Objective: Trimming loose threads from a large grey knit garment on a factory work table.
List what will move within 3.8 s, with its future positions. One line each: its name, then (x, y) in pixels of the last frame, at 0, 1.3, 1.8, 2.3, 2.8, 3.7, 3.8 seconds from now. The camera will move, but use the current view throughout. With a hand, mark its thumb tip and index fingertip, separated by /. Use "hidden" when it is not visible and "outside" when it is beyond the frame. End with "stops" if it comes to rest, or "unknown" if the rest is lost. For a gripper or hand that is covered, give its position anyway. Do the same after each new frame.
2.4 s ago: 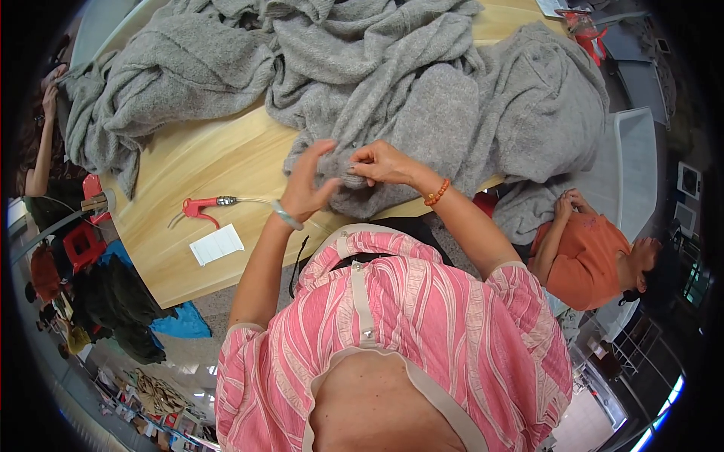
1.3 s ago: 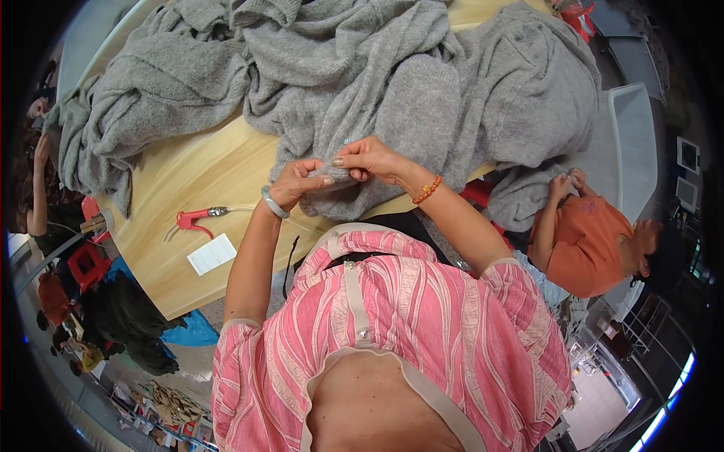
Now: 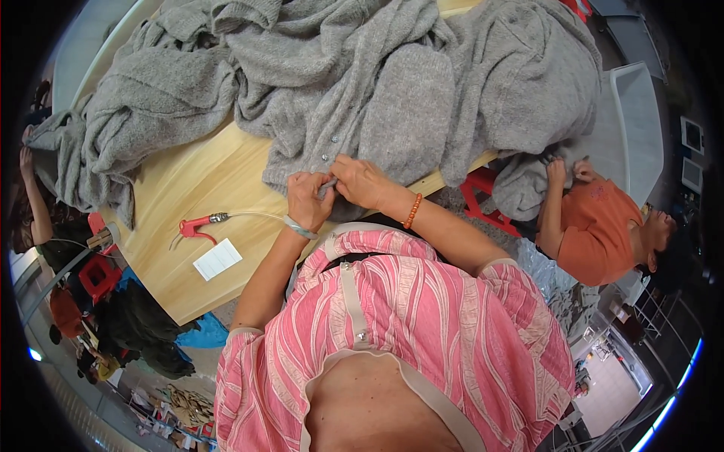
left hand: (332, 187)/(329, 181) (331, 185)/(327, 171) (334, 194)/(336, 187) (330, 206)/(335, 188) (328, 201)/(334, 186) (328, 160)/(325, 157) (328, 160)/(325, 157)
right hand: (339, 181)/(336, 176) (348, 174)/(351, 166) (351, 193)/(351, 184) (344, 207)/(349, 185) (349, 195)/(345, 184) (351, 185)/(348, 177) (351, 184)/(348, 176)

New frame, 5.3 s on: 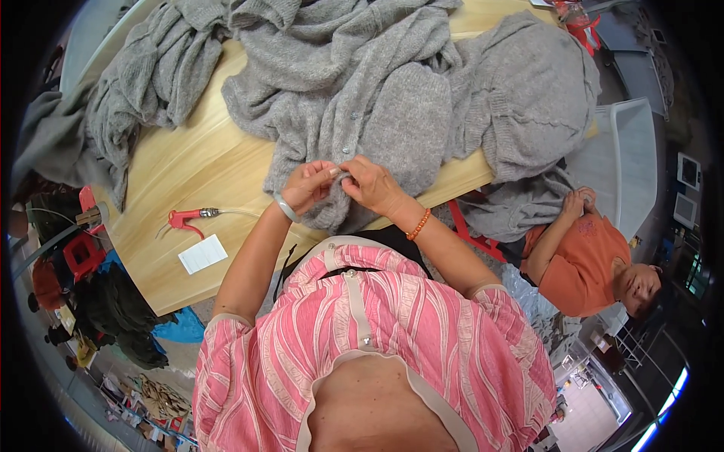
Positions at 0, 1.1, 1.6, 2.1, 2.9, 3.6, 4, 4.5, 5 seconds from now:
left hand: (335, 173)/(338, 173) (335, 181)/(334, 179) (338, 181)/(337, 180) (338, 183)/(336, 180) (333, 193)/(331, 191) (325, 183)/(323, 182) (327, 181)/(318, 175) (329, 183)/(321, 174) (317, 177)/(314, 166)
right hand: (348, 180)/(344, 167) (350, 184)/(346, 181) (357, 182)/(348, 181) (358, 180)/(351, 180) (351, 192)/(346, 195) (336, 184)/(338, 187) (329, 175)/(328, 180) (329, 172)/(332, 181) (322, 173)/(325, 182)

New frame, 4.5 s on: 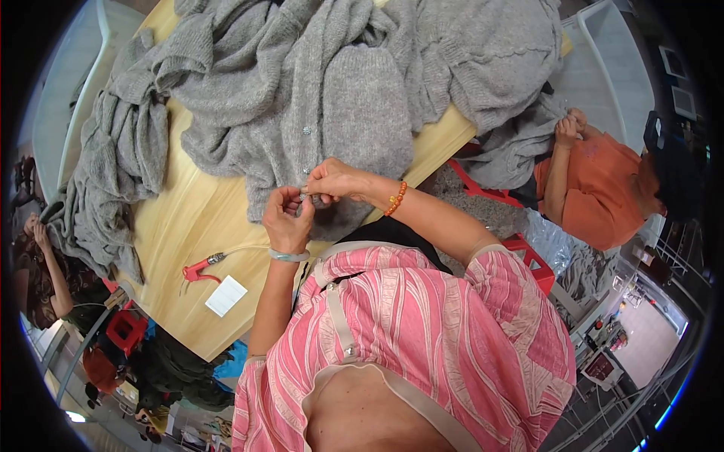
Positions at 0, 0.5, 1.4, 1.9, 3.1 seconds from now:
grey knit buttoned cardigan: (315, 119) (312, 119) (301, 131) (304, 129) (308, 134)
left hand: (305, 198)/(295, 193) (294, 196)/(287, 187) (256, 201)/(253, 190) (288, 196)/(273, 176) (298, 198)/(296, 195)
right hand: (302, 188)/(309, 194) (296, 190)/(304, 198) (325, 134)/(321, 126) (292, 182)/(293, 178) (293, 179)/(303, 186)

